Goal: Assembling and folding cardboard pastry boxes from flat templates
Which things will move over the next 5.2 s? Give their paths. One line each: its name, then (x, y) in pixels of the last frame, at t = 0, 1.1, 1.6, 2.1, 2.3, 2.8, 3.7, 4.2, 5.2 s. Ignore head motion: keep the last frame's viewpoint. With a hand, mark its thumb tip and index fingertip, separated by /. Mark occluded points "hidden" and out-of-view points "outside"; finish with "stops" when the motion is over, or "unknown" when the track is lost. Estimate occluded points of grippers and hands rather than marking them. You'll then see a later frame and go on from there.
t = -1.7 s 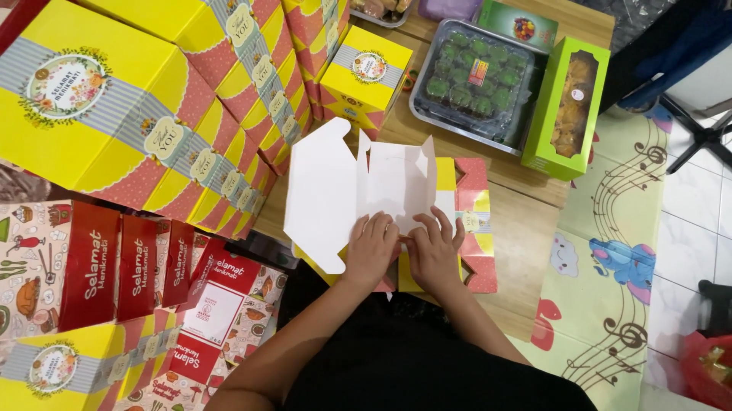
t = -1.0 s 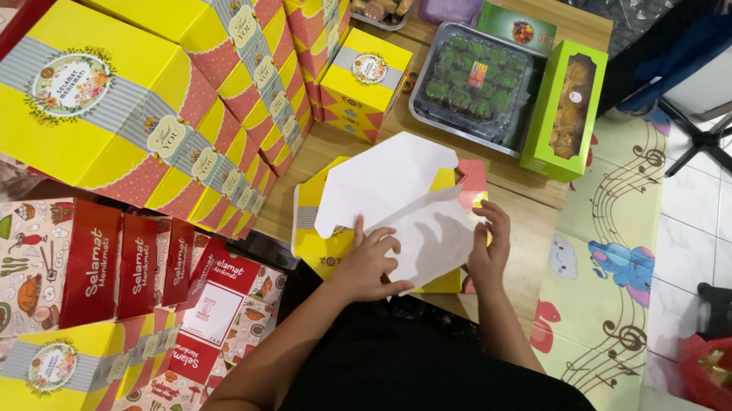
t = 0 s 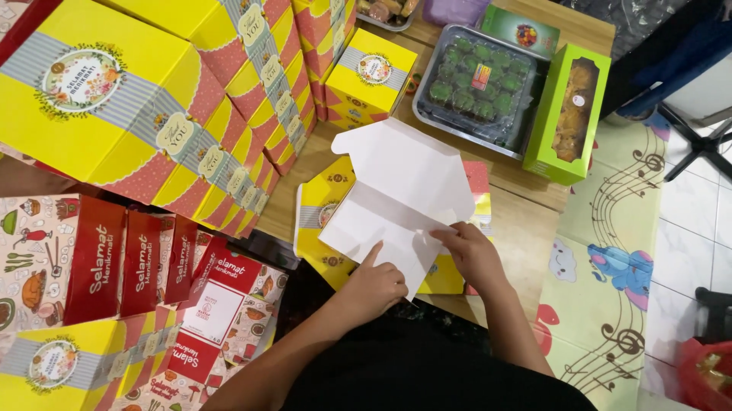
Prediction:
yellow and pink pastry box: (395, 211) (423, 208) (426, 208) (426, 212) (422, 207) (423, 205) (422, 209) (422, 209) (406, 215)
left hand: (404, 298)/(398, 294) (403, 270)/(388, 266) (368, 283)/(381, 255) (384, 293)/(384, 249) (380, 251)/(374, 255) (383, 247)/(379, 246) (343, 310)/(359, 252) (371, 239)/(363, 240) (369, 234)/(364, 218)
right hand: (450, 240)/(435, 235) (422, 254)/(420, 252) (411, 260)/(414, 260) (418, 246)/(426, 246) (434, 240)/(433, 244) (415, 248)/(420, 247) (402, 241)/(402, 241) (401, 241)/(403, 240) (398, 260)/(399, 261)

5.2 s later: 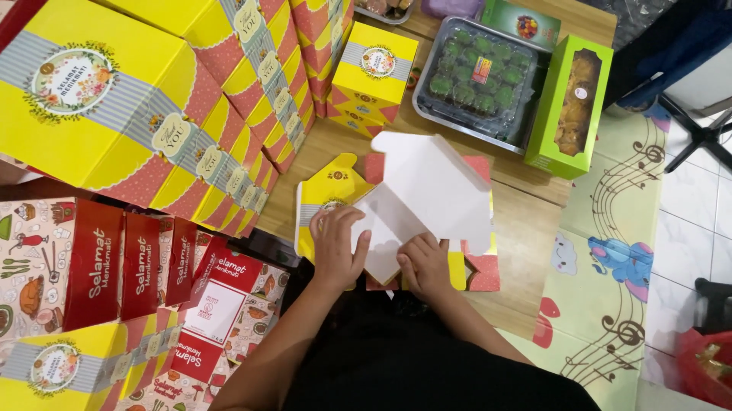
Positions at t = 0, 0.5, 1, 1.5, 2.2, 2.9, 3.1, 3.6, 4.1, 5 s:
yellow and pink pastry box: (406, 211) (388, 191) (389, 189) (391, 188) (396, 211) (401, 212) (396, 211) (395, 213) (391, 201) (386, 190)
left hand: (369, 232)/(364, 215) (342, 226)/(342, 198) (367, 202)/(344, 181) (335, 163)/(318, 153) (349, 228)/(354, 189) (360, 241)/(361, 192) (350, 231)/(356, 190) (363, 236)/(360, 195) (346, 228)/(355, 182) (353, 226)/(359, 211)
right hand: (399, 256)/(400, 257) (427, 254)/(438, 248) (419, 212)/(427, 190) (456, 176)/(458, 157) (450, 226)/(448, 211) (440, 231)/(444, 205) (435, 232)/(438, 203) (429, 236)/(432, 203) (429, 223)/(428, 189) (429, 221)/(425, 205)

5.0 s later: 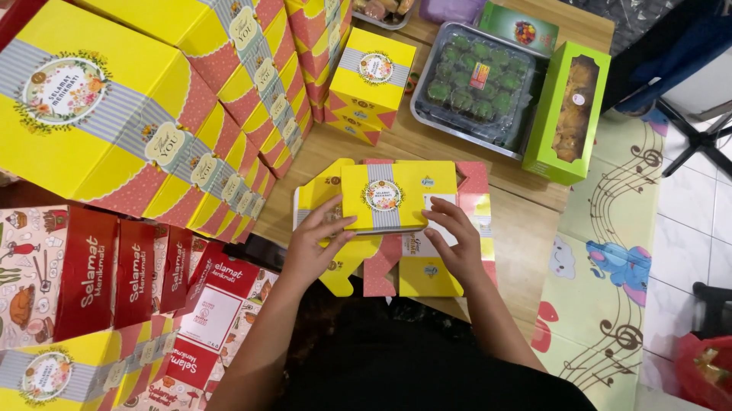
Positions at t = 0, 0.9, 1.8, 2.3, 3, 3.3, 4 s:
yellow and pink pastry box: (383, 198) (380, 198) (380, 197) (377, 206) (331, 67) (389, 56) (378, 48)
left hand: (350, 233)/(356, 218) (357, 232)/(354, 218) (359, 235)/(356, 227) (368, 258)/(341, 187) (358, 144)/(280, 80) (420, 105)/(360, 68) (418, 93)/(351, 62)
right hand: (426, 229)/(422, 213) (420, 226)/(414, 221) (417, 222)/(414, 219) (437, 214)/(432, 203) (411, 228)/(405, 224) stops

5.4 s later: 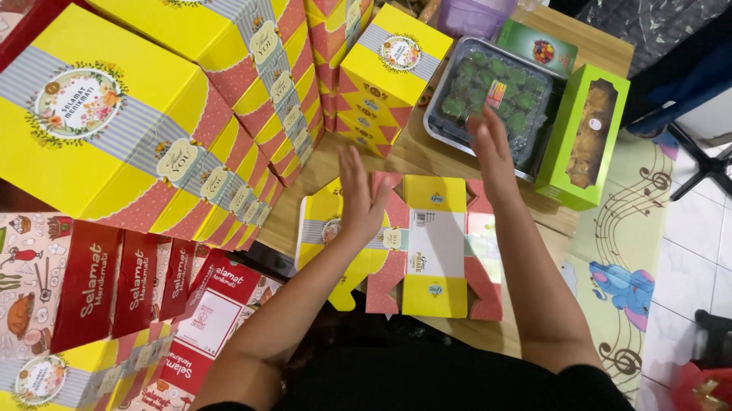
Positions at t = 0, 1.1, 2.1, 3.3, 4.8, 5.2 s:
yellow and pink cardboard box template: (403, 242) (407, 247) (395, 263) (397, 250) (398, 252) (377, 250)
left hand: (387, 179)/(351, 145) (351, 270)/(310, 235) (296, 236)/(291, 240) (399, 241)/(392, 211) (361, 239)/(369, 196) (302, 236)/(292, 198)
right hand: (483, 130)/(486, 108) (494, 267)/(503, 254) (496, 257)/(497, 248) (415, 245)/(415, 220) stops

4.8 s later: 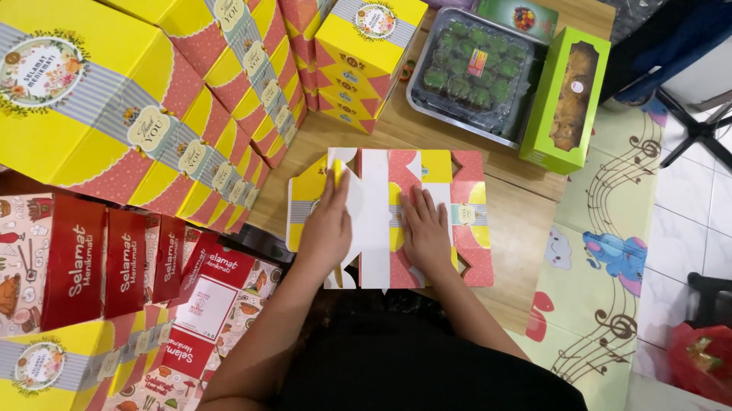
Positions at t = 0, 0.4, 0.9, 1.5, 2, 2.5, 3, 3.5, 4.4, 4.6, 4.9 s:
yellow and pink cardboard box template: (380, 219) (360, 218) (364, 211) (381, 211) (386, 211) (384, 209) (385, 205) (383, 199) (384, 198) (382, 199) (382, 205)
left hand: (345, 212)/(350, 169) (286, 212)/(273, 176) (290, 223)/(281, 186) (334, 213)/(310, 186) (376, 284)/(367, 232) (355, 229)/(364, 207) (386, 221)/(370, 188) (383, 197)/(355, 160) (405, 207)/(382, 173) (406, 211)/(384, 172) (406, 212)/(383, 166)
right hand: (404, 218)/(400, 194) (408, 218)/(404, 195) (440, 227)/(441, 199) (462, 255)/(463, 227) (479, 239)/(473, 225) (455, 221)/(455, 211) (437, 261)/(427, 233) (424, 221)/(445, 188) (408, 203)/(420, 175) (415, 186)/(423, 161) (453, 163)/(438, 166)

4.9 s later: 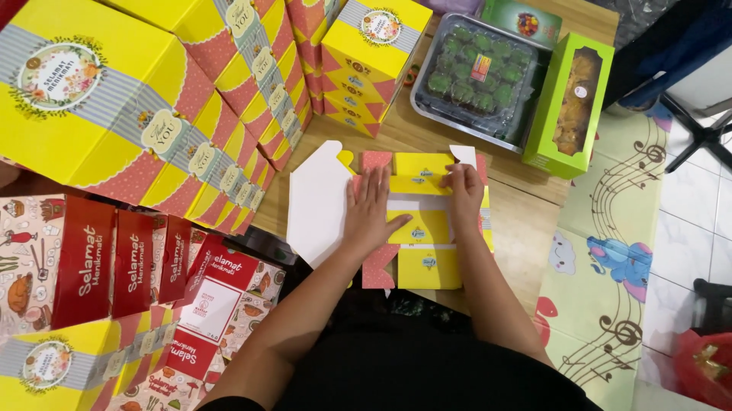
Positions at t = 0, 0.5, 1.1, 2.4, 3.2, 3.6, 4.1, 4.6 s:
yellow and pink cardboard box template: (387, 207) (387, 206) (389, 207) (387, 208) (366, 206) (372, 205) (401, 208) (408, 207)
left hand: (411, 214)/(388, 168) (416, 220)/(408, 197) (415, 220)/(408, 196) (400, 201)/(395, 175) (390, 199)/(387, 179) (379, 212)/(376, 181) (323, 222)/(284, 196) (369, 207)/(354, 179)
right hand: (458, 165)/(443, 169) (452, 168)/(486, 145) (466, 194)/(482, 172) (463, 198)/(474, 192) (398, 226)/(408, 184) (404, 218)/(418, 184) (437, 218)/(435, 213) (429, 219)/(422, 223)

